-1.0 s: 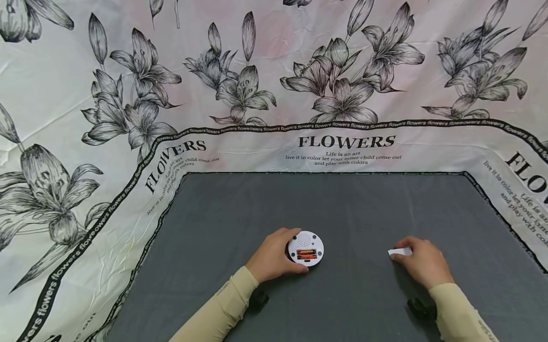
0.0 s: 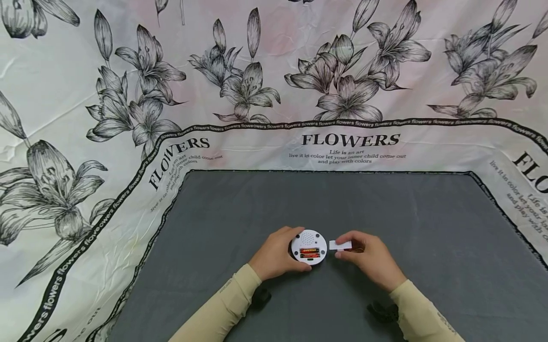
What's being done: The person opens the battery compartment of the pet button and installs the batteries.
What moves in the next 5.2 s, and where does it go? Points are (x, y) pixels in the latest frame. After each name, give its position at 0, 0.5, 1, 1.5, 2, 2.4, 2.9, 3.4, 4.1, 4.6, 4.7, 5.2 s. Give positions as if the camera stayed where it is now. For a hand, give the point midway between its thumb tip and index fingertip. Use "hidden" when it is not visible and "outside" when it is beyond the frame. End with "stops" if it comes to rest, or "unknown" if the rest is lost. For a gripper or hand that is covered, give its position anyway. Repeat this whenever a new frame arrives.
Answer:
white battery cover: (340, 245) (313, 250) (311, 248) (313, 245) (310, 246) stops
right hand: (339, 248) (313, 255) (312, 252) (313, 248) (313, 251) (312, 258) (313, 260) (313, 259) (313, 254) (311, 244) stops

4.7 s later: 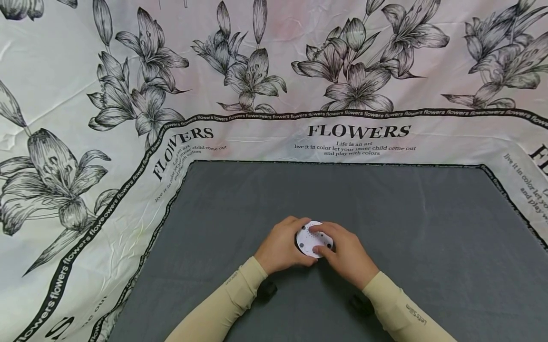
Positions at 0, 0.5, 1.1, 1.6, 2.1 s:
round green and white pet button: (314, 239) (313, 237) (310, 233) (304, 232) (309, 239)
right hand: (316, 238) (316, 237) (318, 235) (318, 232) (327, 231)

